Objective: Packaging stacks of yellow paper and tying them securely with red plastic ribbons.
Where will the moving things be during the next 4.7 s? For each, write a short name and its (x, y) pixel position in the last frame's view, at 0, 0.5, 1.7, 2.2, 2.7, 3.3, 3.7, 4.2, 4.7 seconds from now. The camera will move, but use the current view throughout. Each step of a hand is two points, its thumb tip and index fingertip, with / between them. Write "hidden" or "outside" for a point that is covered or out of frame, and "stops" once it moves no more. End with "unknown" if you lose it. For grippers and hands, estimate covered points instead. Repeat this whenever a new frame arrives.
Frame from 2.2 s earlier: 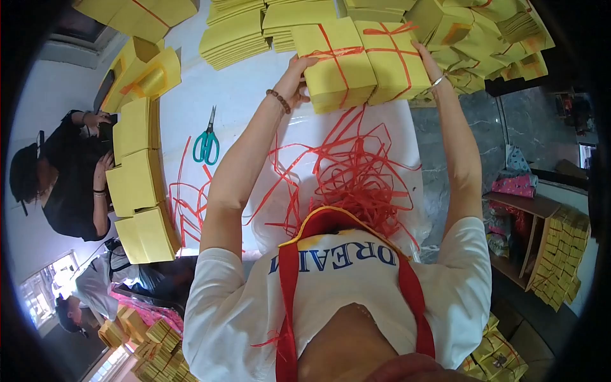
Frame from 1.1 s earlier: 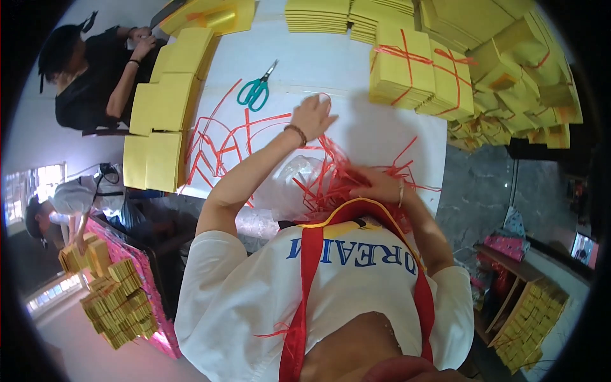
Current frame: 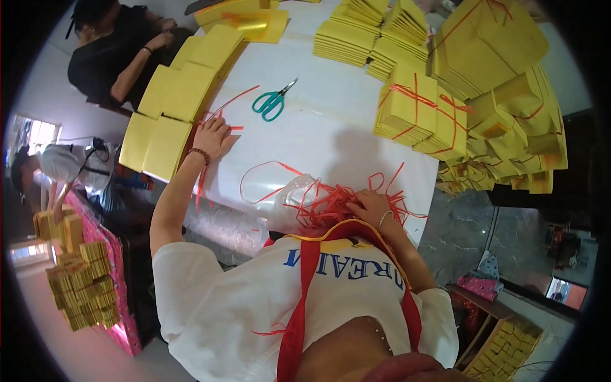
stack of yellow paper: (345, 41) (345, 41) (329, 53) (324, 121) (323, 124) (333, 100) (314, 99) (331, 122) (330, 118)
left hand: (231, 136)/(229, 123) (318, 55)/(311, 54) (314, 49)/(294, 45) (301, 140)/(296, 96) (305, 147)/(294, 98) (282, 108)/(285, 79) (310, 127)/(310, 103) (321, 158)/(314, 116) (320, 122)/(309, 105)
right hand: (350, 205)/(355, 198) (373, 172)/(367, 161) (344, 120)/(343, 113) (339, 148)/(363, 107) (335, 148)/(362, 106) (345, 125)/(346, 113) (354, 131)/(362, 102) (330, 154)/(347, 110) (333, 119)/(337, 103)

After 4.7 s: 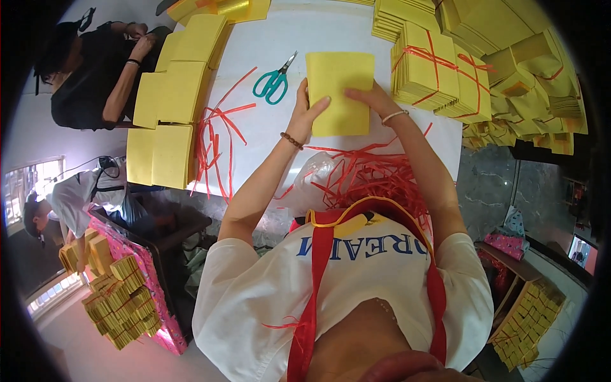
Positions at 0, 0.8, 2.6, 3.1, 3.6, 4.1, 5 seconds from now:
stack of yellow paper: (340, 93) (336, 88) (330, 114) stops
stack of yellow paper: (173, 156) (173, 156) (178, 146) (177, 147) (175, 171) (264, 153) (262, 152)
left hand: (329, 100)/(314, 81) (331, 96)/(319, 96) (165, 164)/(168, 165) (162, 165)/(164, 159) (158, 205)/(147, 188) (257, 189)/(234, 154) (225, 163)/(210, 132)
right hand: (344, 93)/(344, 74) (352, 99)/(378, 90) (401, 93)/(393, 95) (399, 91)/(393, 89) (344, 163)/(342, 100) (287, 179)/(293, 113) (288, 173)/(285, 124)

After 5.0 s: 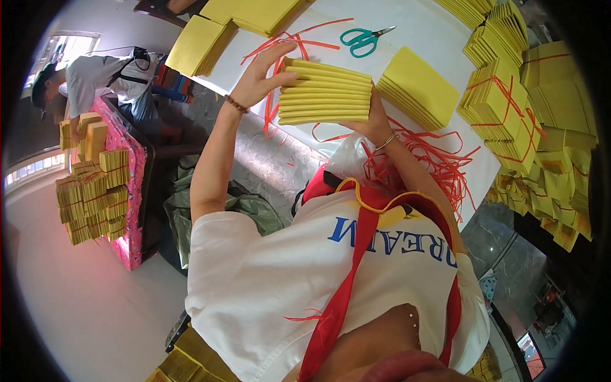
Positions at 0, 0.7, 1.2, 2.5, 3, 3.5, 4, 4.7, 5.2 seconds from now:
stack of yellow paper: (326, 93) (332, 109) (341, 114) (341, 110) (329, 107) (371, 78) (437, 70) (433, 72) (429, 74)
left hand: (293, 80)/(292, 46) (314, 85)/(315, 83) (317, 101)/(323, 85) (302, 129)/(302, 69) (317, 130)/(307, 91) (335, 83)/(330, 48) (419, 32)/(418, 45) (416, 45)/(411, 54) (411, 51)/(406, 59)
right hand: (342, 123)/(361, 79) (348, 131)/(368, 85) (357, 135)/(373, 91) (357, 133)/(370, 95) (347, 133)/(365, 92) (401, 85)/(403, 61) (483, 72)/(455, 67) (477, 77)/(451, 75) (466, 78)/(455, 80)

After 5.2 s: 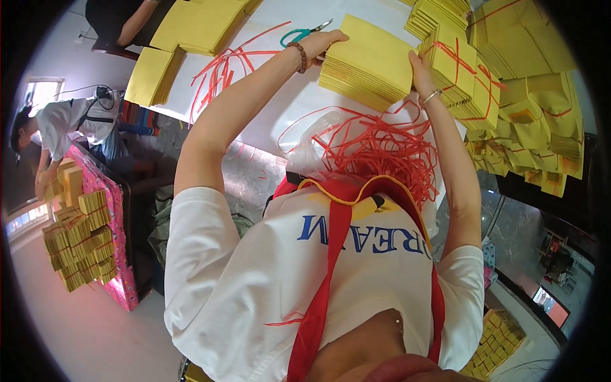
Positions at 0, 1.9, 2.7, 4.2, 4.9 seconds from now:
long red ribbon strand: hidden hidden hidden (170, 81) (349, 4)
right hand: (409, 50)/(401, 56) (392, 74)/(383, 52) (380, 65)/(379, 46) unknown

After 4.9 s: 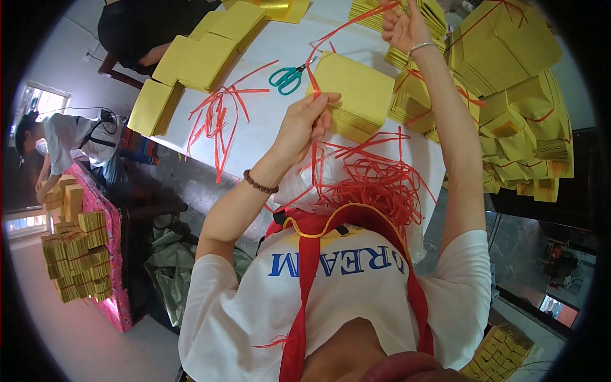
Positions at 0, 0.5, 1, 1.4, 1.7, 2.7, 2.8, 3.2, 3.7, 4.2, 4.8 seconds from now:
stack of yellow paper: (351, 115) (351, 115) (351, 115) (351, 115) (351, 115) (343, 125) (343, 125) (324, 110) (360, 186) (365, 228) (370, 237)
stack of yellow paper: (353, 88) (353, 88) (353, 88) (353, 88) (353, 88) (343, 99) (343, 99) (350, 97) (343, 115) (370, 152) (377, 165)
long red ribbon strand: (320, 46) (341, 74) (356, 61) (350, 91) (349, 97) (352, 114) (352, 114) (350, 105) (299, 192) (305, 198) (317, 201)
left hand: (322, 98)/(336, 100) (342, 68)/(358, 81) (345, 99)/(359, 106) (336, 123)/(347, 131) (332, 132)/(342, 135) (328, 141)/(316, 131) (327, 138)/(314, 129) (315, 114)/(318, 103) (304, 135)/(317, 119) (315, 152)/(335, 138) (327, 163)/(360, 142)
right hand: (399, 4)/(381, 9) (342, 50)/(330, 73) (370, 9)/(356, 10) (358, 48)/(351, 45) (354, 58)/(347, 56) (352, 95)/(353, 97) (351, 95)/(352, 98) (358, 86)/(353, 91) (371, 103)/(354, 102) (411, 128)/(387, 114) (381, 140)/(364, 135)

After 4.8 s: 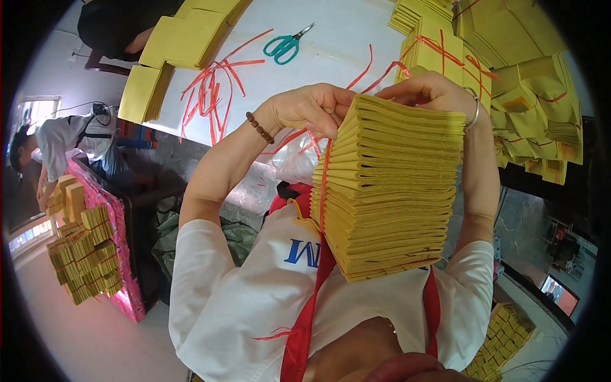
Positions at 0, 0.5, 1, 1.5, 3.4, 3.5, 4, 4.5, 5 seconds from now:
stack of yellow paper: (387, 222) (366, 219) (382, 214) (381, 201) (377, 105) (378, 104) (345, 62) (325, 87) (329, 97)
stack of yellow paper: (401, 143) (378, 143) (390, 140) (389, 129) (329, 121) (324, 114) (299, 55) (322, 62) (328, 72)
long red ribbon strand: (325, 177) (322, 179) (336, 172) (332, 166) (333, 120) (329, 110) (276, 65) (320, 68) (330, 73)
left hand: (335, 135)/(371, 111) (335, 128)/(364, 115) (412, 94)/(427, 92) (377, 87)/(388, 84) (317, 76)/(330, 66) (307, 69)/(322, 61) (256, 55)/(268, 56) (288, 55)/(280, 57) (302, 64)/(285, 58)
right hand: (395, 110)/(375, 104) (380, 105)/(362, 109) (361, 119)/(351, 119) (365, 124)/(352, 127) (396, 100)/(370, 103) (396, 96)/(370, 99) (385, 61)/(363, 62) (395, 51)/(386, 55) (347, 35)/(338, 43)

